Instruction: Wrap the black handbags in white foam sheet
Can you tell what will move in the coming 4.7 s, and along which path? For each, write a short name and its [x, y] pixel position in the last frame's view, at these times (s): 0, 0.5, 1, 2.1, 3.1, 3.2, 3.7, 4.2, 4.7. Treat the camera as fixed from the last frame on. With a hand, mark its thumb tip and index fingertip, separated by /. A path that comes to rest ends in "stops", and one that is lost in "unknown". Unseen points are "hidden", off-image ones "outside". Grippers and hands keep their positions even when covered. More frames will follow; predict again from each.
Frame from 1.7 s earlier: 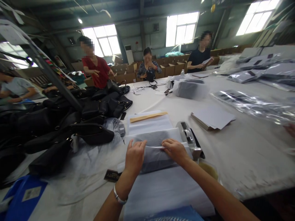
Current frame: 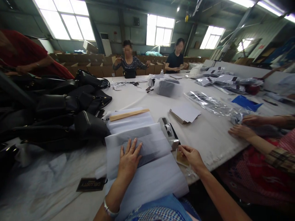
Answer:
white foam sheet: [138, 147] [138, 146] [139, 148] [138, 148] [138, 146] [137, 148] [130, 147] stops
right hand: [179, 146]/[178, 148] [179, 142]/[174, 143] [146, 137]/[149, 137] [178, 139]/[177, 140] [173, 143]/[169, 144] [163, 145]/[159, 145] [132, 147]/[129, 149] [126, 147]/[125, 149] [129, 146]/[126, 148]

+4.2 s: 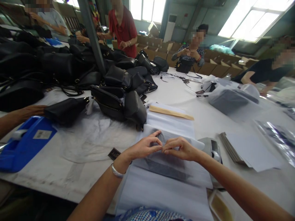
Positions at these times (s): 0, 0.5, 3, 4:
left hand: [163, 148]/[163, 149] [164, 149]/[166, 145] [160, 153]/[163, 149] [158, 151]/[160, 134]
right hand: [167, 154]/[162, 154] [170, 154]/[164, 153] [187, 192]/[180, 191] [160, 148]/[166, 138]

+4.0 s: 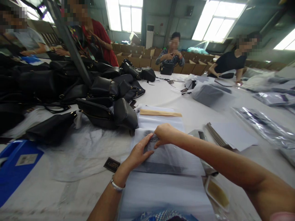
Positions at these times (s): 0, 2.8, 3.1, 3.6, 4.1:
white foam sheet: [164, 152] outside stops
black handbag with tag: [125, 114] [130, 117] [129, 117] [133, 107] [165, 142]
left hand: [152, 151]/[152, 134] [129, 118]/[118, 110] [126, 121]/[122, 116] [136, 118]/[135, 109] [125, 133]/[144, 134]
right hand: [154, 148]/[158, 137] [227, 169]/[224, 156] [146, 141]/[148, 121] [137, 117]/[141, 111] [183, 140]/[174, 136]

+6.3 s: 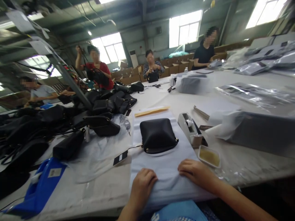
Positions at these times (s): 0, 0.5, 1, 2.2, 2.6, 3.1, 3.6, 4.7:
white foam sheet: [164, 163] [164, 163] [164, 163] [164, 163] [164, 163] [151, 120] [147, 118] [155, 152]
left hand: [156, 178]/[156, 180] [155, 166]/[155, 159] [154, 153]/[155, 142] [151, 152]/[153, 142] [151, 151]/[153, 143] [152, 150]/[153, 144] [153, 150]/[153, 143] [146, 125]/[150, 124]
right hand: [180, 173]/[180, 175] [172, 152]/[167, 140] unknown

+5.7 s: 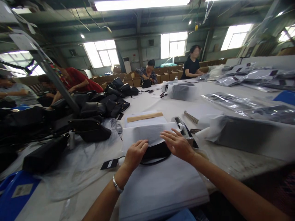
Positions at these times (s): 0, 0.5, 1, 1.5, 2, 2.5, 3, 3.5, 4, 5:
white foam sheet: [157, 166] [158, 169] [155, 169] [156, 170] [152, 145] [150, 142] [150, 140] [149, 139] [152, 139] [148, 141]
left hand: [146, 147]/[148, 146] [150, 150]/[150, 139] [151, 154]/[151, 143] [151, 152]/[150, 141] [151, 142]/[150, 140] [144, 141]/[145, 142] [144, 137]/[143, 136] [142, 133]/[145, 126] [151, 140]/[153, 134] [151, 141]/[153, 134]
right hand: [168, 142]/[160, 137] [162, 154]/[155, 146] [175, 200]/[171, 186] [170, 182]/[170, 185] [158, 138]/[158, 139] [156, 142]/[155, 137] [155, 134]/[157, 133] [155, 132]/[157, 132] [169, 125]/[168, 122] [192, 134]/[192, 134]

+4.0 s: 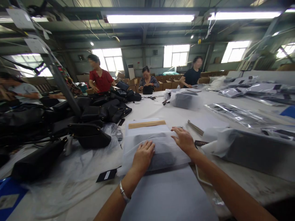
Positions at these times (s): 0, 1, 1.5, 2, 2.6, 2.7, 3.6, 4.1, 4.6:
right hand: [173, 136]/[172, 132] [200, 148]/[198, 148] [202, 161]/[201, 162] [218, 166]/[207, 164] [162, 141]/[165, 141] [160, 141]/[163, 139] [190, 145]/[192, 149] [197, 149]/[197, 149] [200, 161]/[200, 162]

